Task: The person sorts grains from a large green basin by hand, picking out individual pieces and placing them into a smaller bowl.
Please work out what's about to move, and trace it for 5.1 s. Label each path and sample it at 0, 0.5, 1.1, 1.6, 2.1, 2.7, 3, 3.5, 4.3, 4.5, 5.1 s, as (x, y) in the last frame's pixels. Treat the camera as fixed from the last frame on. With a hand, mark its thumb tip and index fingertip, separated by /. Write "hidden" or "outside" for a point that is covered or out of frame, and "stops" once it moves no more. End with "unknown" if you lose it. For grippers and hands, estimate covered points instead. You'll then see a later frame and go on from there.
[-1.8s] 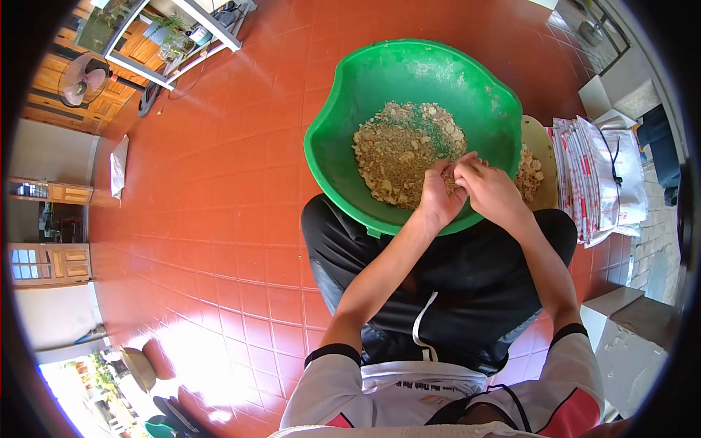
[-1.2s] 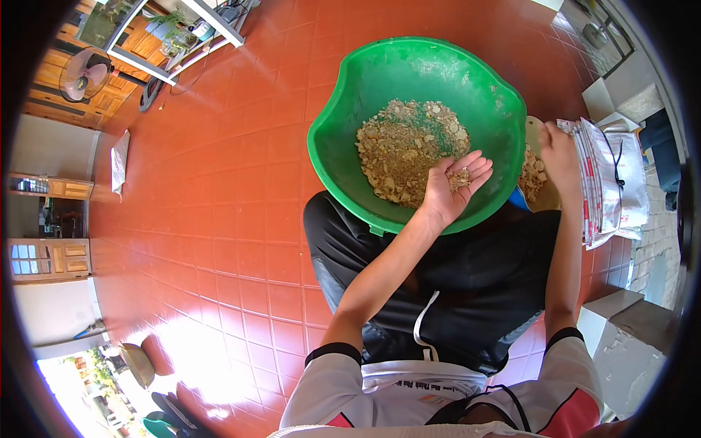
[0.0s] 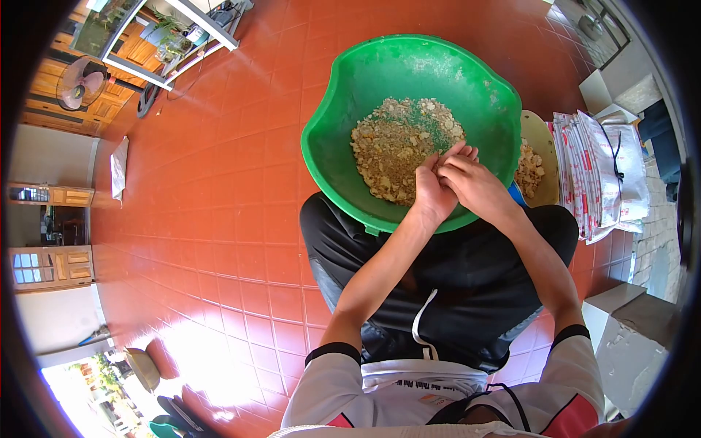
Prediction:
left hand: (436, 154)/(464, 142) (446, 155)/(470, 150) stops
right hand: (452, 186)/(445, 179) (449, 175)/(449, 168) (455, 164)/(450, 156) (556, 135)/(556, 119) (454, 190)/(451, 180) (459, 178)/(454, 172) (456, 171)/(454, 163) (525, 123)/(522, 112) (459, 170)/(456, 156) (460, 171)/(458, 162) (453, 173)/(459, 170)

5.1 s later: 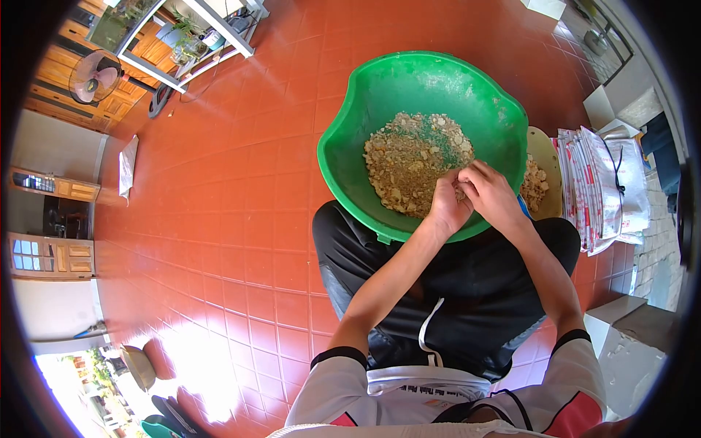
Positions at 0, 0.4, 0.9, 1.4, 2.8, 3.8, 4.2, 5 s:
left hand: (457, 169)/(473, 168) (457, 169)/(474, 165) (455, 169)/(468, 168) (456, 169)/(470, 167) (455, 167)/(480, 162) (458, 168)/(477, 165) (453, 167)/(469, 166) (451, 161)/(475, 151)

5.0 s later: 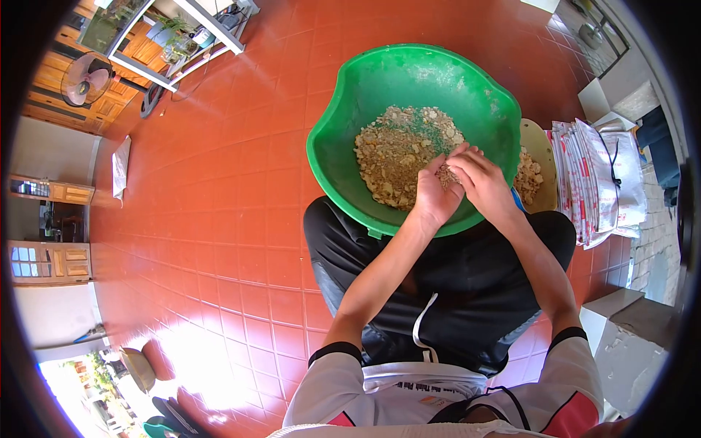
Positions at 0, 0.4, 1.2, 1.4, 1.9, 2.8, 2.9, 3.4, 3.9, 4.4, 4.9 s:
handful of tan grain flakes: (447, 175) (451, 173) (405, 151) (391, 145) (394, 146) hidden hidden hidden hidden hidden hidden
handful of coarse tan grain flakes: hidden hidden hidden hidden hidden hidden hidden hidden (411, 144) (441, 174) (448, 179)
left hand: (442, 154)/(467, 144) (444, 153)/(469, 143) (389, 136)/(403, 111) (370, 132)/(382, 102) (370, 130)/(392, 100) (389, 135)/(388, 118) (387, 141)/(385, 137) (405, 176)/(396, 165) (408, 122)/(414, 132) (428, 156)/(445, 148) (435, 159)/(448, 155)
right hand: (454, 174)/(454, 166) (453, 178)/(455, 160) (442, 172)/(444, 145) (439, 176)/(441, 150) (443, 180)/(444, 168) (456, 174)/(456, 172) (451, 187)/(452, 185) (444, 211)/(444, 207) (458, 180)/(459, 177) (463, 159)/(462, 138) (456, 172)/(453, 157)

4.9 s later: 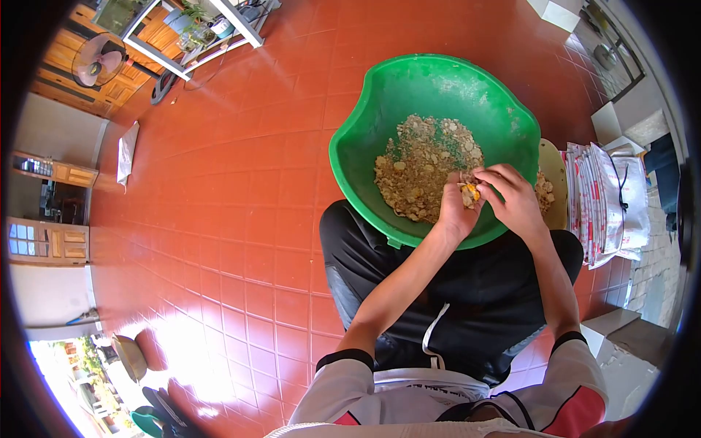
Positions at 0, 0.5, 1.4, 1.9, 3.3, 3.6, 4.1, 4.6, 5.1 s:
yellow-orange grain piece: (473, 191) (477, 189) (475, 184) (486, 181) (492, 167) (523, 150) hidden hidden hidden
right hand: (481, 188)/(480, 174) (483, 195)/(481, 182) (485, 189)/(480, 175) (486, 185)/(483, 176) (494, 168)/(491, 161) (523, 153)/(523, 147) (575, 173)/(582, 164) (472, 203)/(471, 186) (479, 198)/(479, 184)

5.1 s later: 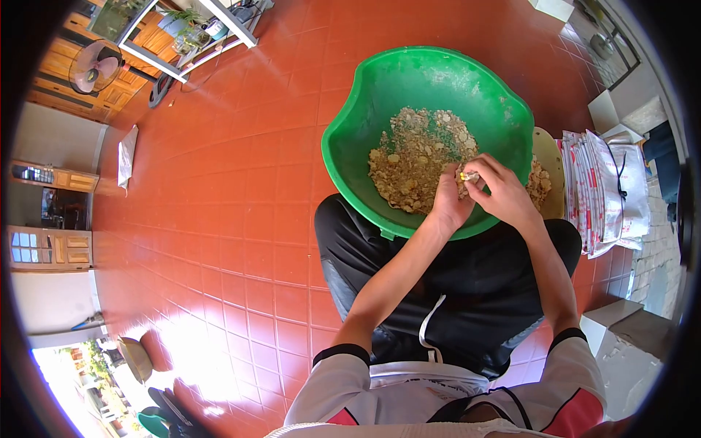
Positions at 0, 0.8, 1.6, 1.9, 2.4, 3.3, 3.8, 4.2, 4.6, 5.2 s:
small pale yellow grain piece: (467, 176) (466, 173) (555, 152) hidden hidden hidden hidden hidden hidden hidden
left hand: (455, 161)/(470, 161) (456, 162)/(469, 161) (464, 165)/(485, 165) (464, 165)/(485, 165) (463, 165)/(482, 163) (459, 165)/(472, 163) (461, 165)/(473, 164) (461, 165)/(473, 163) (462, 163)/(476, 163) (464, 165)/(487, 165)
right hand: (471, 187)/(469, 173) (471, 178)/(468, 171) (555, 154)/(554, 154) (567, 159)/(571, 159) (496, 166)/(498, 157) (477, 181)/(479, 178) (479, 174)/(480, 167) (478, 169)/(480, 165) (488, 160)/(488, 159) (560, 143)/(559, 139)

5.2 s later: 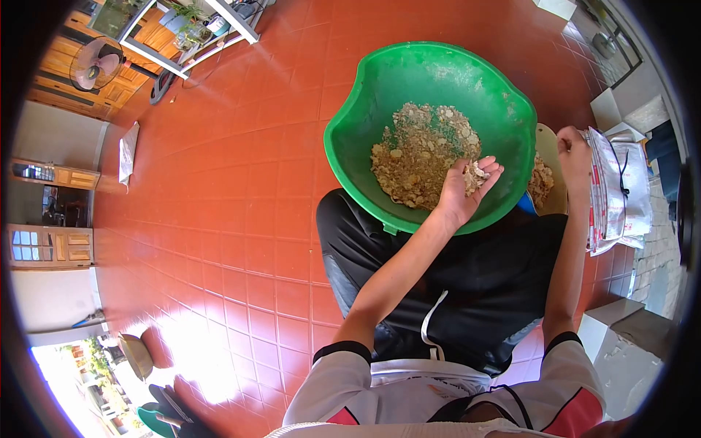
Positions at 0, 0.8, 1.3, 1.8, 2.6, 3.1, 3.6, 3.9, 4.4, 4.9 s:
left hand: (467, 160)/(490, 160) (466, 160)/(489, 159) (467, 159)/(490, 160) (463, 159)/(480, 160) (464, 159)/(475, 159) (463, 159)/(474, 158) (466, 159)/(488, 159) stops
right hand: (563, 139)/(562, 135) (544, 146)/(543, 141) (572, 158)/(569, 147) (472, 181)/(475, 167) (480, 171)/(475, 164) (476, 175)/(471, 168) (516, 151)/(513, 143) (543, 164)/(538, 157) (571, 156)/(571, 151) (472, 192)/(471, 179)

